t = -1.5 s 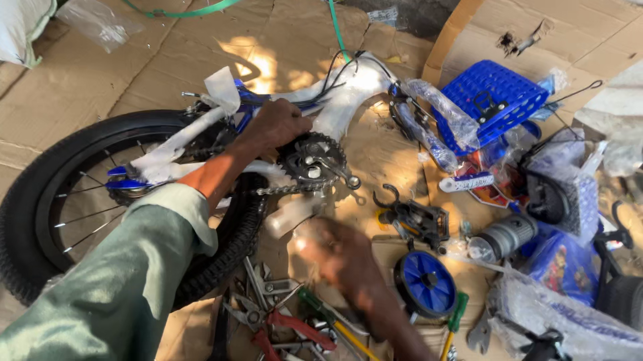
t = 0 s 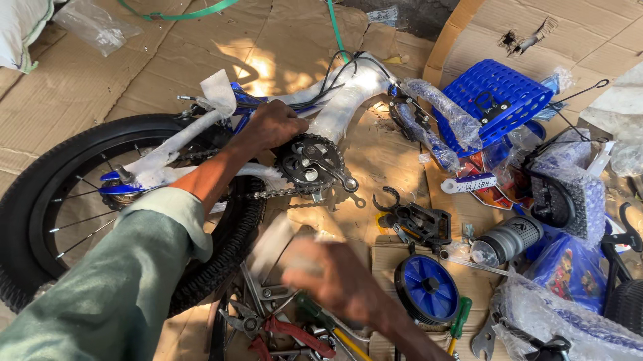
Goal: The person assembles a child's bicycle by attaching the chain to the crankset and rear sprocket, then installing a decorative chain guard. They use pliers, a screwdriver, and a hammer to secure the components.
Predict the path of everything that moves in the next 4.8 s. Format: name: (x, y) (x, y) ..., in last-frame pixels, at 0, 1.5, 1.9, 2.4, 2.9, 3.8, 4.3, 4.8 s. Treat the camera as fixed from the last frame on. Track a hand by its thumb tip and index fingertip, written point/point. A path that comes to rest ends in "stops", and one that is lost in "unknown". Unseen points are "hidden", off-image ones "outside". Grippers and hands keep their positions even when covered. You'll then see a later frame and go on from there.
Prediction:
child's bicycle frame with rear wheel: (223, 162) (216, 160) (216, 160) (214, 160) (227, 168) (211, 178) (206, 172) (204, 172)
hammer: (296, 266) (309, 301) stops
red-handled pliers: (269, 329) (269, 329) (269, 329) (269, 329) (269, 329) (269, 330) (345, 273) (340, 255)
left hand: (304, 127)/(294, 129) (309, 128)/(285, 132) (314, 136)/(293, 136) (304, 138)/(320, 137) (271, 106)/(260, 112) (242, 154)/(235, 143) (237, 163)/(236, 147) (237, 159)/(231, 151)
right hand: (285, 292)/(281, 261) (330, 176)/(296, 207) (322, 175)/(315, 200) (320, 173)/(322, 199) (301, 293)/(311, 275) (265, 341)/(268, 322) (340, 269)/(319, 253) (351, 237)/(309, 243)

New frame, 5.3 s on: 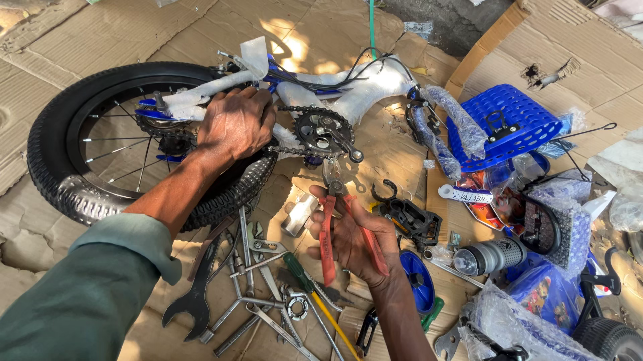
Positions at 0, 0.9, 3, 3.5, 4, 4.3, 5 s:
child's bicycle frame with rear wheel: (235, 122) (243, 127) (245, 127) (240, 132) (217, 162) stops
red-handled pliers: (342, 216) (324, 265) (283, 272) stops
cartoon-printed chain guard: hidden hidden hidden (548, 89) (347, 91) (243, 116) (237, 123)
left hand: (266, 118)/(262, 114) (268, 127)/(268, 118) (274, 121)/(265, 113) (283, 121)/(273, 116) (120, 21)/(210, 47) (92, 43)/(116, 43) (109, 101)/(117, 68)
right hand: (356, 202)/(316, 194) (328, 239)/(311, 238) unknown

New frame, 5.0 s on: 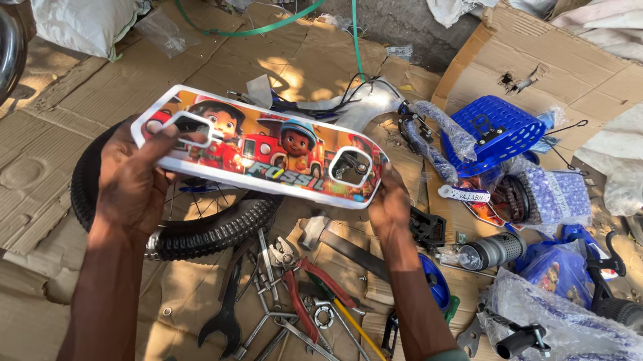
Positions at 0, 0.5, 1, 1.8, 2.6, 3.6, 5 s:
cartoon-printed chain guard: (261, 143) (249, 147) (246, 153) (250, 156) (244, 147) (246, 151) (254, 155)
small metal screw: hidden hidden hidden hidden (395, 290) hidden (358, 192)
left hand: (172, 130)/(174, 106) (142, 133)/(142, 134) (158, 143)/(145, 143) (325, 199)/(309, 133) (317, 194)/(311, 129) (372, 285)/(374, 282) (318, 175)/(322, 161)
right hand: (391, 162)/(384, 156) (372, 166)/(367, 162) (373, 167)/(365, 167) (371, 299)/(368, 286) (395, 290)/(395, 282) (384, 290)/(398, 295) (366, 178)/(362, 176)

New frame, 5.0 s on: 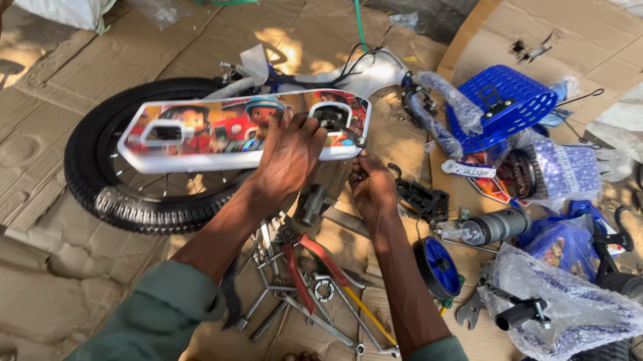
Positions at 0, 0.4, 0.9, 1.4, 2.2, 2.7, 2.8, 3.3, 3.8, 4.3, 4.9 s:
cartoon-printed chain guard: (246, 130) (242, 129) (241, 144) (239, 124) (235, 131) (234, 132) (233, 132) (237, 132) (231, 131) (232, 138) (235, 137)
small metal screw: (357, 166) (349, 166) (345, 152) (344, 157) (340, 153) (339, 155) (337, 155) hidden hidden hidden hidden
left hand: (314, 150)/(318, 134) (316, 154)/(316, 138) (320, 155)/(316, 139) (311, 148)/(313, 137) (315, 162)/(315, 135) (315, 162)/(316, 134) (312, 166)/(315, 135) (314, 166)/(317, 136) (316, 165)/(315, 135) (320, 164)/(317, 138) (319, 152)/(318, 131)
right hand: (365, 152)/(360, 150) (357, 163)/(360, 159) (346, 157)/(349, 152) (347, 162)/(350, 157) (343, 159)/(346, 153) (342, 157)/(342, 155) (341, 157)/(340, 155) (343, 152)/(343, 153) (342, 154)/(344, 151) (342, 155)/(342, 153) (346, 148)/(345, 146)

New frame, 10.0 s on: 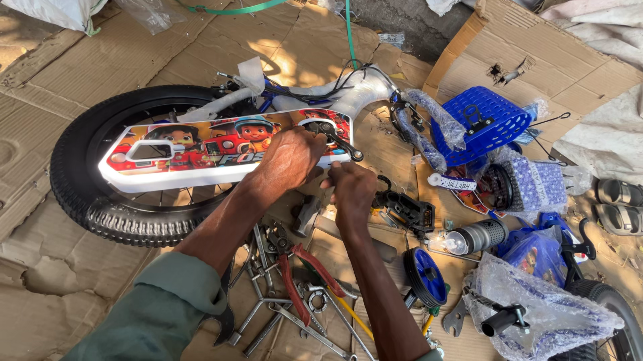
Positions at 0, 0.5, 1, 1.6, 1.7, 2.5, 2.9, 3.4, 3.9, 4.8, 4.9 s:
long yellow screwdriver with green handle: (347, 305) (347, 305) (346, 310) (360, 297) (369, 299) (399, 250) (397, 255) (398, 254) (399, 244) (398, 234) (399, 234)
left hand: (314, 161)/(312, 147) (312, 158)/(313, 146) (326, 172)/(312, 142) (333, 169)/(316, 148) (333, 169)/(315, 148) (338, 178)/(314, 149) (336, 174)/(312, 146) (336, 173)/(316, 141) (335, 171)/(318, 142) stops
right hand: (336, 163)/(331, 168) (335, 170)/(336, 173) (315, 262)/(317, 254) (318, 252)/(320, 243) (330, 249)/(333, 241) (414, 316)/(418, 283) (421, 301)/(428, 277) (422, 299)/(429, 276) (429, 296)/(434, 271) (441, 282)/(444, 263) (441, 275)/(438, 266)

